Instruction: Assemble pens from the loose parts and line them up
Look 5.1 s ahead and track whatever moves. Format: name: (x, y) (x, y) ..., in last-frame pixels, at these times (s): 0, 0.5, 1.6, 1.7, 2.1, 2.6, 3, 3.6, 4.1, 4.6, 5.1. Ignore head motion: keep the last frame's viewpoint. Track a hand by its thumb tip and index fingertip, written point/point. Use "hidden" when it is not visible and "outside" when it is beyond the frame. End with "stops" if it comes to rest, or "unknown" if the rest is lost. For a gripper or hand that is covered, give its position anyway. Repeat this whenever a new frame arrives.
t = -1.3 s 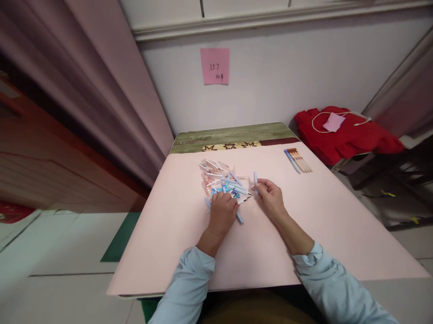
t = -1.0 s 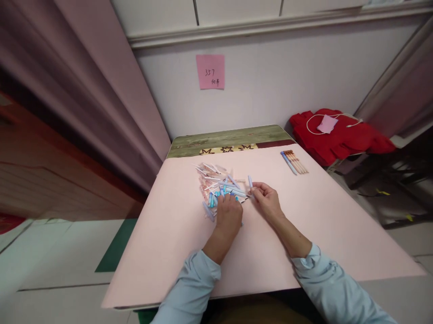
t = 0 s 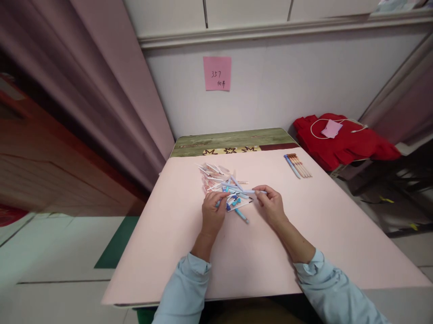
light blue pen barrel: (252, 193) (252, 192) (239, 198) (245, 191) (257, 186) (250, 193) (249, 193) (257, 186) (260, 186) (259, 188) (257, 189)
left hand: (226, 198)/(230, 195) (225, 197)/(230, 195) (230, 198)/(213, 179) (226, 196)/(211, 180) (217, 193)/(214, 186) (244, 206)/(243, 207) (242, 206)/(242, 212) (238, 204)/(238, 206) (214, 194)/(213, 193) (215, 201)/(222, 199) (221, 207)/(229, 204)
right hand: (256, 192)/(254, 191) (256, 192)/(254, 193) (244, 202)/(242, 200) (249, 196)/(247, 194) (258, 187)/(253, 187) (250, 195)/(248, 196) (249, 196)/(248, 197) (257, 188)/(255, 187) (260, 187)/(257, 185) (259, 189)/(256, 188) (257, 190)/(254, 189)

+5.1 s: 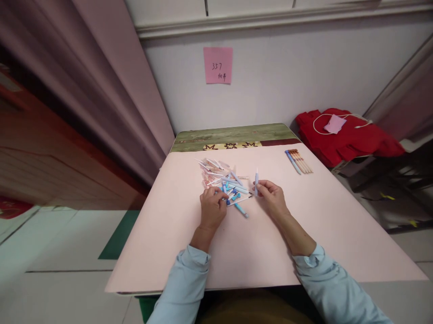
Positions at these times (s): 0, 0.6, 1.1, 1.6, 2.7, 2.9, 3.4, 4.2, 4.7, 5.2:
turquoise pen top: (241, 210) (241, 210) (241, 210) (239, 210) (207, 187) (205, 187) (206, 184) (214, 188) stops
left hand: (220, 201)/(228, 199) (208, 195)/(214, 193) (204, 194)/(209, 191) (206, 191)/(208, 190) (209, 185)/(208, 188) (209, 186)/(207, 188) (209, 186)/(207, 188) (223, 191)/(223, 187) (227, 192)/(226, 191) (228, 193)/(228, 194)
right hand: (257, 185)/(254, 184) (265, 187)/(263, 186) (264, 188)/(263, 187) (245, 214)/(248, 213) (256, 184)/(254, 184) (248, 184)/(247, 185) (244, 194)/(242, 196) (238, 191)/(240, 192) (237, 197)/(236, 196) (236, 199)/(236, 198)

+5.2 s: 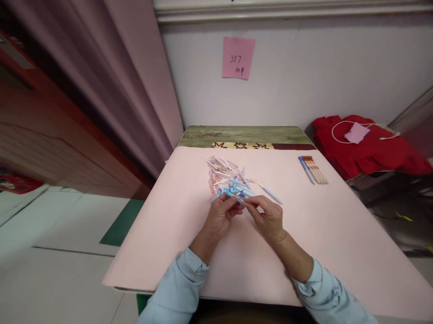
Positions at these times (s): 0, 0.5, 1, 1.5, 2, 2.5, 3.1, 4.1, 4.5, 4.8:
turquoise pen top: (233, 196) (212, 187) (210, 185) (212, 186) (216, 188) (221, 190) (223, 191) (231, 195) stops
left hand: (238, 197)/(237, 197) (210, 187)/(213, 186) (207, 187)/(210, 185) (209, 187)/(212, 186) (217, 189)/(218, 188) (221, 192)/(221, 189) (223, 192)/(223, 189) (236, 197)/(235, 194) (238, 198)/(236, 194) (238, 199)/(238, 197)
right hand: (246, 204)/(246, 203) (262, 191)/(259, 191) (248, 202)/(244, 203) (244, 202)/(242, 203) (242, 202)/(244, 205) (247, 199)/(247, 201) (245, 195)/(247, 194) (245, 200)/(243, 199) (241, 202)/(244, 202) (239, 204)/(246, 205)

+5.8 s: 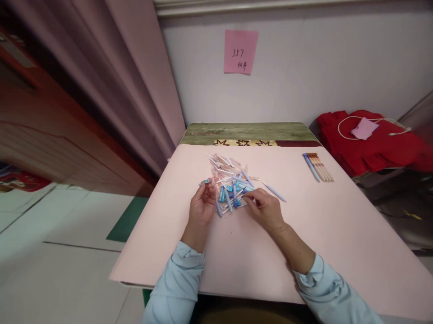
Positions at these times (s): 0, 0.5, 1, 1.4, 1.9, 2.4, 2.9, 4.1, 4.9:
turquoise pen top: (206, 182) (201, 181) (197, 182) (199, 182) (200, 182) (202, 183) (203, 183) (222, 189) (225, 189)
left hand: (205, 184)/(206, 181) (199, 184)/(200, 181) (197, 184)/(196, 182) (198, 185)/(197, 182) (200, 184)/(200, 183) (201, 184)/(201, 182) (203, 185)/(202, 183) (227, 191)/(226, 188) (230, 192)/(229, 191)
right hand: (248, 198)/(245, 198) (225, 213)/(223, 210) (220, 211)/(220, 212) (215, 211)/(217, 215) (220, 214)/(218, 213) (220, 215)/(220, 215) (221, 214)/(223, 216) (242, 191)/(242, 188) (235, 196)/(236, 193)

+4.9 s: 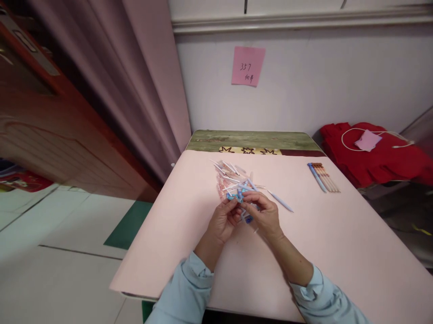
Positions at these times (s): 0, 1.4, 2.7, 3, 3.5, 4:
light blue pen barrel: (283, 203) (282, 197) (280, 192) (279, 187) (254, 190) (264, 186)
turquoise pen top: (233, 196) (212, 189) (220, 192) (217, 190) (219, 192) (219, 193)
left hand: (238, 199)/(236, 199) (208, 190)/(212, 187) (223, 193)/(224, 191) (220, 192)/(222, 190) (222, 193)/(223, 192) (224, 194)/(224, 192)
right hand: (243, 204)/(244, 201) (283, 198)/(283, 200) (284, 196)/(281, 194) (281, 188)/(280, 190) (260, 193)/(259, 191) (271, 189)/(270, 187)

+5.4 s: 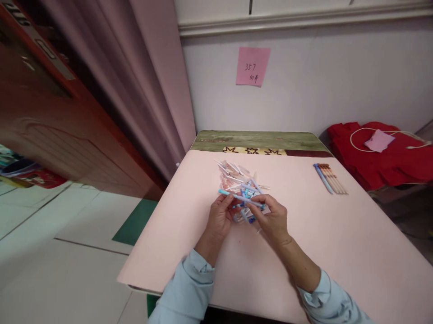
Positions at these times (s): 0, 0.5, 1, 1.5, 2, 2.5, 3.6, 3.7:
light blue pen barrel: (249, 202) (242, 201) (239, 200) (241, 203) (241, 202) (240, 205) (240, 206) (236, 202)
turquoise pen top: (225, 193) (224, 189) (222, 189) (221, 189) (224, 188) (223, 190) (228, 191) (217, 185)
left hand: (235, 195)/(234, 195) (233, 194)/(234, 193) (230, 192)/(232, 192) (229, 192)/(231, 193) (233, 194)/(236, 195) (235, 196)/(238, 197) (236, 196)/(239, 198) (226, 191)/(230, 192)
right hand: (250, 204)/(252, 202) (247, 203)/(247, 211) (247, 205)/(248, 210) (244, 208)/(247, 207) (243, 207)/(245, 207) (244, 208)/(243, 209) (244, 207)/(243, 215) (261, 196)/(256, 200)

